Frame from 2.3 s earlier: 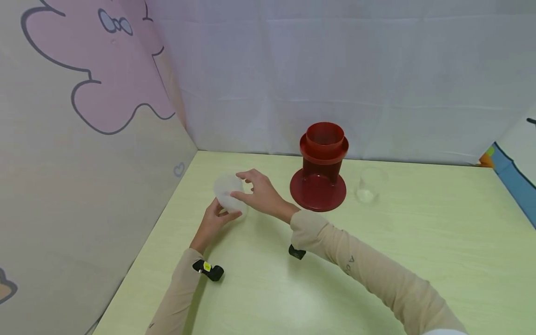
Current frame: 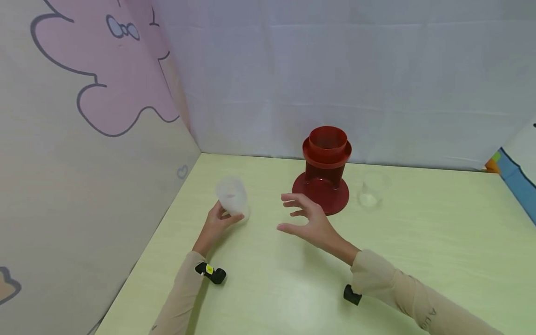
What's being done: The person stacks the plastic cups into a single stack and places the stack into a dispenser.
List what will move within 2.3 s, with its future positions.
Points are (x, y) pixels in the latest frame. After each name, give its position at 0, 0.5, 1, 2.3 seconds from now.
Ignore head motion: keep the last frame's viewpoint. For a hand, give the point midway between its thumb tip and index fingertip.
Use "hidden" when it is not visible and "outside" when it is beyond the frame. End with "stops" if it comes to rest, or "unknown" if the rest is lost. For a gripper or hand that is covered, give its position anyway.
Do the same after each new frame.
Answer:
right hand: (279, 211) (295, 214) (312, 214) (362, 213)

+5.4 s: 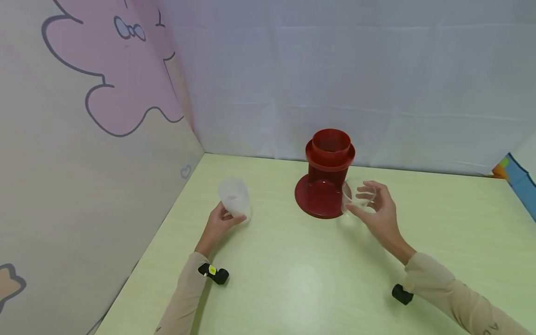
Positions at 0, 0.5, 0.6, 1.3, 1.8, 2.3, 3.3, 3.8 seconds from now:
single clear plastic cup: (358, 197) (350, 194) (347, 194) (332, 188) (317, 181) (303, 178) (271, 173) (256, 173)
right hand: (355, 193) (347, 191) (345, 190) (330, 184) (317, 178) (303, 174) (270, 166) (254, 167)

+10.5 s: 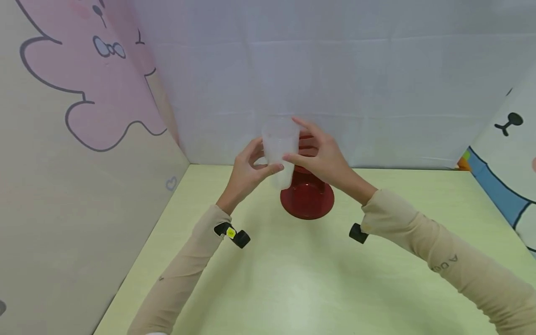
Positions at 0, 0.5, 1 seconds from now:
stack of translucent plastic cups: (281, 151) (291, 140) (297, 124)
left hand: (276, 151) (283, 139) (290, 123)
right hand: (287, 138) (298, 124) (305, 107)

